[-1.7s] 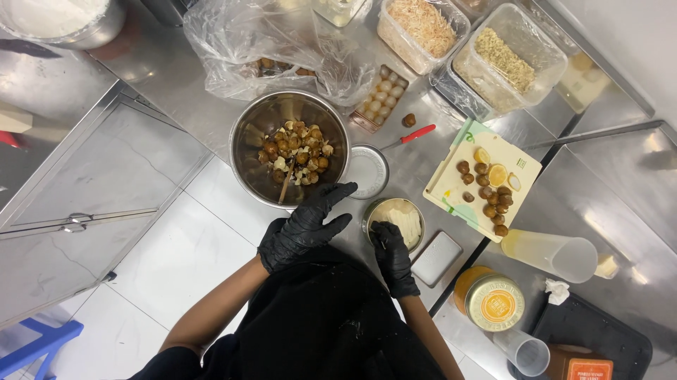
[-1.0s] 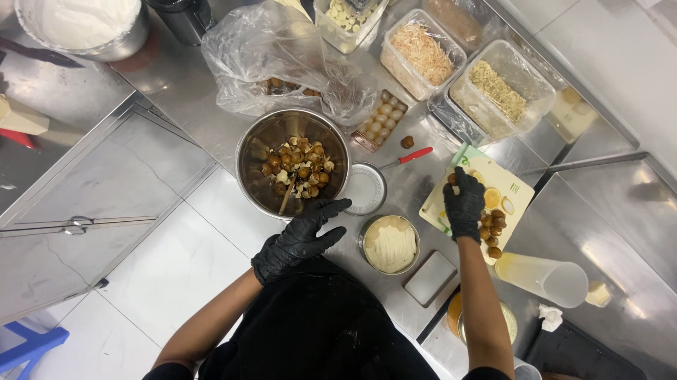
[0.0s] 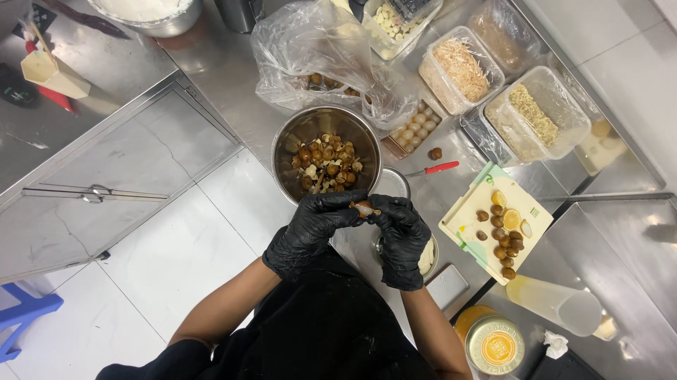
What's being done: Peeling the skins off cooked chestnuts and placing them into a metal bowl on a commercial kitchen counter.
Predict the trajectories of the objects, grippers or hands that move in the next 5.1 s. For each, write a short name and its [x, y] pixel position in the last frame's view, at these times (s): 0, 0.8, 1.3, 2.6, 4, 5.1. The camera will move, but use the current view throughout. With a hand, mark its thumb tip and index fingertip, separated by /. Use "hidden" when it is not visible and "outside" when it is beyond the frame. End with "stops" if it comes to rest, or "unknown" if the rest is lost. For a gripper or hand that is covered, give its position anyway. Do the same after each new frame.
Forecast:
small round brown-skinned fruit: [365, 209] [358, 203] [355, 194] [411, 252] hidden hidden
small round brown-skinned fruit: [482, 215] [482, 215] [482, 215] [482, 215] [413, 204] [370, 206]
left hand: [355, 215]/[363, 194] [344, 226]/[368, 197] [351, 206]/[351, 193] [363, 219]/[361, 193] [392, 231]/[398, 192] [363, 220]/[369, 195]
right hand: [373, 212]/[375, 204] [374, 198]/[375, 183] [366, 203]/[371, 192] [409, 267]/[406, 248] [414, 214]/[417, 196] [379, 213]/[380, 198]

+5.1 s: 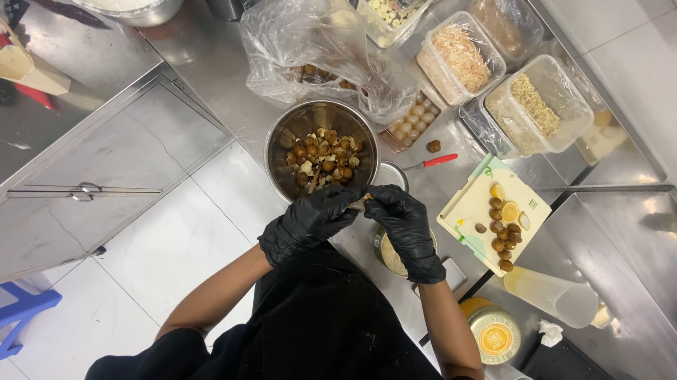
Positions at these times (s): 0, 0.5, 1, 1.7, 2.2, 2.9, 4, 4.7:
small round brown-skinned fruit: [360, 203] [347, 187] [333, 182] [402, 263] hidden hidden hidden hidden
small round brown-skinned fruit: [480, 228] [480, 228] [480, 228] [480, 228] [480, 228] [384, 218] [358, 196] [355, 193]
left hand: [353, 217]/[359, 191] [339, 188]/[352, 182] [334, 184]/[338, 163] [371, 233]/[376, 198] [377, 236]/[384, 201] [385, 235]/[392, 208] [356, 206]/[359, 190] [350, 196]/[355, 186]
right hand: [370, 208]/[371, 192] [368, 199]/[368, 189] [362, 193]/[367, 166] [396, 275]/[395, 258] [419, 256]/[421, 246] [391, 233]/[399, 215] [370, 200]/[375, 188] [361, 203]/[370, 189]

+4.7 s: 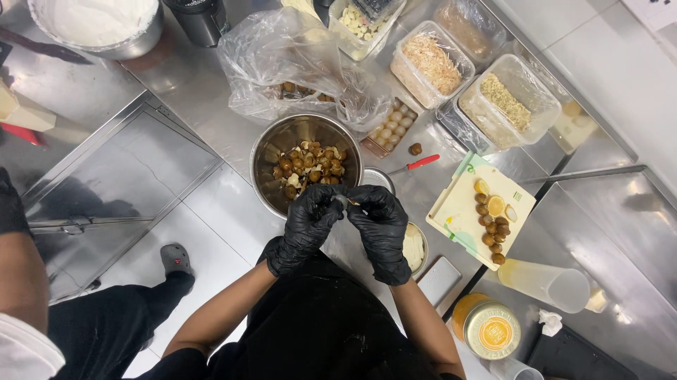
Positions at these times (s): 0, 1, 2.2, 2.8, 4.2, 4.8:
small round brown-skinned fruit: [343, 202] [346, 218] [392, 233] [397, 264] hidden hidden
small round brown-skinned fruit: [496, 248] [496, 248] [496, 248] [496, 248] [401, 248] [372, 227]
left hand: [337, 205]/[341, 195] [334, 218]/[343, 202] [371, 238]/[376, 219] [383, 239]/[387, 216] [397, 261]/[408, 232] [367, 238]/[371, 219]
right hand: [349, 211]/[356, 197] [353, 215]/[349, 208] [393, 245]/[396, 231] [401, 272]/[396, 262] [405, 261]/[408, 247] [381, 232]/[384, 222]

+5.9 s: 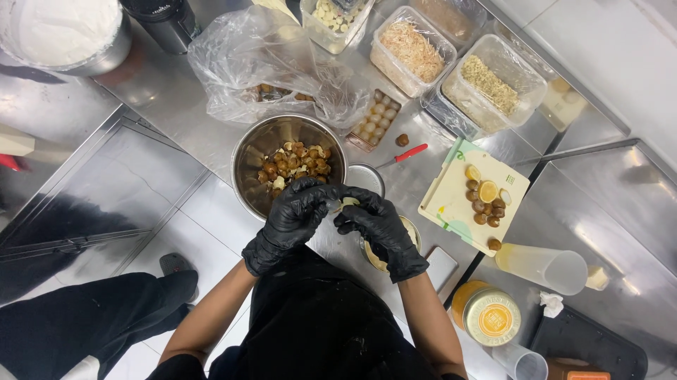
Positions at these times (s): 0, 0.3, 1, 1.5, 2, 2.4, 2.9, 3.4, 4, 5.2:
small round brown-skinned fruit: [338, 205] [335, 210] [345, 196] [414, 244] hidden hidden hidden hidden hidden hidden
small round brown-skinned fruit: [494, 244] [494, 244] [494, 244] [494, 244] [494, 244] [479, 234] [396, 226] [355, 218] [341, 213] [338, 224]
left hand: [322, 209]/[337, 194] [322, 213]/[338, 198] [336, 201]/[337, 188] [381, 254]/[388, 223] [364, 243]/[369, 212] [370, 247]/[377, 217] [392, 244]/[403, 211] [351, 232]/[359, 205] [333, 223]/[341, 204] [319, 225]/[341, 210]
right hand: [347, 211]/[341, 195] [339, 214]/[337, 201] [367, 195]/[355, 179] [409, 245]/[415, 231] [427, 229]/[438, 218] [474, 234]/[484, 224] [396, 243]/[405, 227] [366, 224]/[367, 211] [350, 216]/[355, 210] [338, 212]/[331, 205]

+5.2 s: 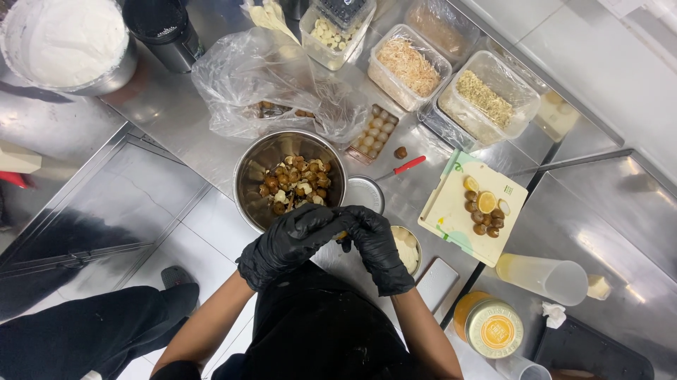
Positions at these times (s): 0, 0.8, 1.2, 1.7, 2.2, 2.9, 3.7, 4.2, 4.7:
small round brown-skinned fruit: [342, 233] [318, 204] [324, 207] [366, 236] [420, 256] hidden hidden hidden hidden
small round brown-skinned fruit: [479, 229] [479, 229] [479, 229] [479, 229] [479, 229] [480, 228] [375, 241] [358, 234] [348, 243]
left hand: [323, 235]/[345, 220] [316, 209]/[320, 190] [320, 212]/[326, 193] [356, 244]/[372, 222] [375, 253]/[382, 213] [371, 261]/[379, 227] [370, 249]/[376, 235] [354, 239]/[357, 218] [346, 247]/[353, 240]
right hand: [341, 221]/[334, 215] [339, 206]/[337, 185] [333, 209]/[332, 191] [371, 247]/[372, 229] [416, 258]/[421, 245] [468, 228]/[478, 229] [380, 248]/[383, 240] [382, 233]/[383, 221] [360, 247]/[357, 232]

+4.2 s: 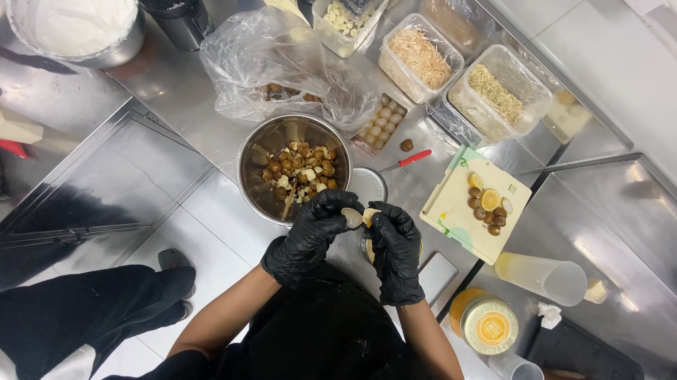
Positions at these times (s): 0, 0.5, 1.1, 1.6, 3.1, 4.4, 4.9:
small round brown-skinned fruit: [352, 217] [342, 225] [335, 222] [337, 223] [417, 251] hidden hidden
left hand: [348, 223]/[353, 202] [339, 230]/[347, 223] [334, 222]/[344, 213] [328, 229]/[339, 215] [368, 237]/[375, 200] [379, 230]/[383, 221] [317, 193]/[311, 161]
right hand: [378, 219]/[380, 207] [354, 231]/[352, 217] [349, 224]/[349, 220] [344, 222]/[344, 219] [409, 255]/[417, 243] [405, 254]/[415, 247] [411, 252]/[415, 246]

